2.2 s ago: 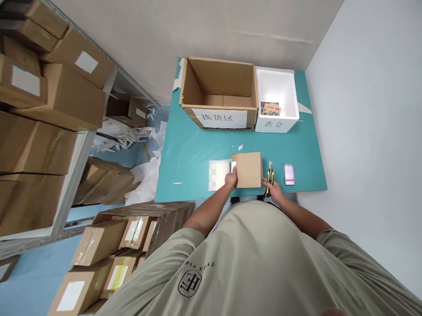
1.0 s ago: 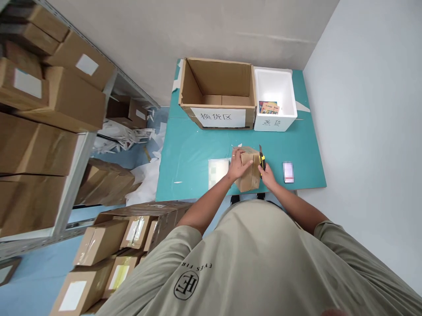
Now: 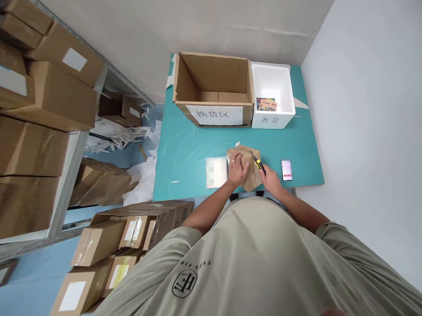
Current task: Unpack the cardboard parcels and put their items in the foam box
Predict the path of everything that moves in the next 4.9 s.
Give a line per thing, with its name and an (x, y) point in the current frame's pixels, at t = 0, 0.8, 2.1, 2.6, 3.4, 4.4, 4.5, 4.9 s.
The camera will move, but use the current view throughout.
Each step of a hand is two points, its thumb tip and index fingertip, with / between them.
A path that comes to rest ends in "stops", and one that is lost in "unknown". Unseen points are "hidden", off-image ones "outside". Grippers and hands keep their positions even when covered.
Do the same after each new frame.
small cardboard parcel: (247, 168) (241, 163) (239, 162) (242, 163) (246, 162) (240, 151) stops
yellow and black utility knife: (258, 163) (255, 171) (250, 167) (257, 173) (260, 172) (262, 158) stops
left hand: (249, 162)/(244, 154) (234, 150)/(230, 146) (229, 150)/(226, 147) (232, 152)/(228, 149) (236, 165)/(249, 154) (236, 162)/(238, 143) stops
right hand: (260, 170)/(258, 167) (258, 177)/(257, 177) (253, 173)/(255, 172) (259, 178)/(262, 178) (264, 176)/(265, 175) (262, 159)/(260, 161) stops

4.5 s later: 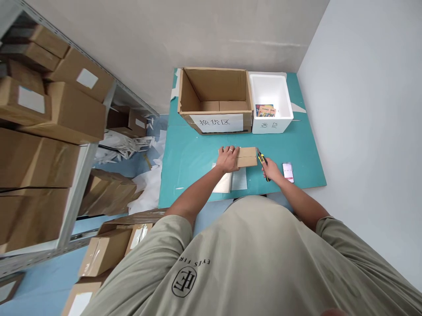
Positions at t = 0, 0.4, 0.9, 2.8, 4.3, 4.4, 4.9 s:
yellow and black utility knife: (262, 160) (262, 159) (263, 160) (273, 184) (271, 191) stops
left hand: (239, 167)/(240, 148) (239, 167)/(240, 149) (240, 168)/(241, 149) (232, 166)/(232, 158) (239, 172)/(236, 171) (242, 173)/(238, 167) (235, 166)/(234, 158)
right hand: (262, 161)/(260, 163) (261, 160)/(260, 163) (263, 162)/(262, 164) (271, 179)/(273, 173) (255, 165)/(248, 153) (254, 165)/(249, 154) (253, 165)/(252, 156)

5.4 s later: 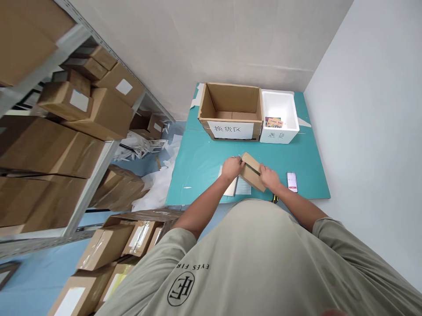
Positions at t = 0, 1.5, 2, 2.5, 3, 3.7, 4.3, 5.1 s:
small cardboard parcel: (252, 172) (254, 174) (258, 173) (257, 172) (254, 162) (249, 167) stops
left hand: (242, 161)/(240, 164) (238, 169)/(240, 172) (251, 179)/(252, 170) (246, 183)/(249, 179) (247, 168)/(250, 171) (241, 161)/(242, 161) (238, 160)/(237, 160) unknown
right hand: (262, 173)/(260, 164) (263, 172)/(258, 166) (264, 167)/(264, 169) (267, 164)/(266, 166) (253, 166)/(251, 150) (256, 169)/(254, 156) (254, 172)/(252, 160) (255, 176)/(250, 166)

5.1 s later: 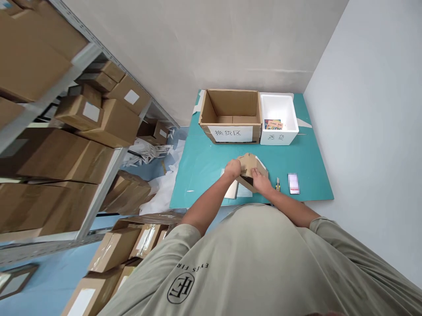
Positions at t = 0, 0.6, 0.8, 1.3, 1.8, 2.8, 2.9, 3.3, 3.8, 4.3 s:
small cardboard parcel: (250, 171) (249, 170) (250, 170) (251, 169) (253, 172) (257, 169) (260, 168) (262, 166) (254, 164) (250, 172)
right hand: (255, 179)/(251, 169) (256, 178)/(252, 168) (258, 177)/(253, 165) (261, 178)/(258, 167) (265, 173)/(263, 163) (269, 163)/(268, 158) (267, 162)/(267, 157) (271, 160)/(275, 158) (271, 167)/(281, 157) (275, 173)/(272, 170)

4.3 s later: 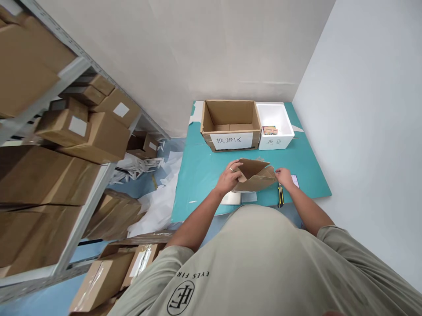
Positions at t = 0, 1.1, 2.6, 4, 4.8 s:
small cardboard parcel: (254, 176) hidden (275, 184) stops
green and cream checkered book: (231, 197) (234, 189) (241, 164) (251, 168) (267, 163)
translucent white wrapping sheet: (241, 197) (241, 188) (239, 154) (183, 193) (183, 193)
left hand: (237, 176)/(239, 179) (236, 193)/(225, 190) (226, 167)/(229, 179) (217, 168)/(215, 169) (253, 160)/(252, 157)

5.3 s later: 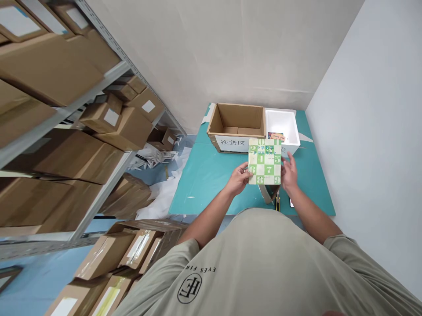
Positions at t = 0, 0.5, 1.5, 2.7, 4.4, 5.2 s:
green and cream checkered book: (264, 162) (261, 162) (264, 163) (259, 162) (255, 166) (254, 163)
left hand: (255, 173)/(256, 162) (251, 173)/(253, 161) (264, 167)/(256, 163) (238, 156)/(244, 158) (260, 176)/(258, 160) (248, 167)/(248, 161)
right hand: (283, 161)/(283, 153) (267, 172)/(269, 164) (264, 177)/(260, 163) (277, 163)/(266, 163) (255, 177)/(253, 164) (261, 173)/(264, 165)

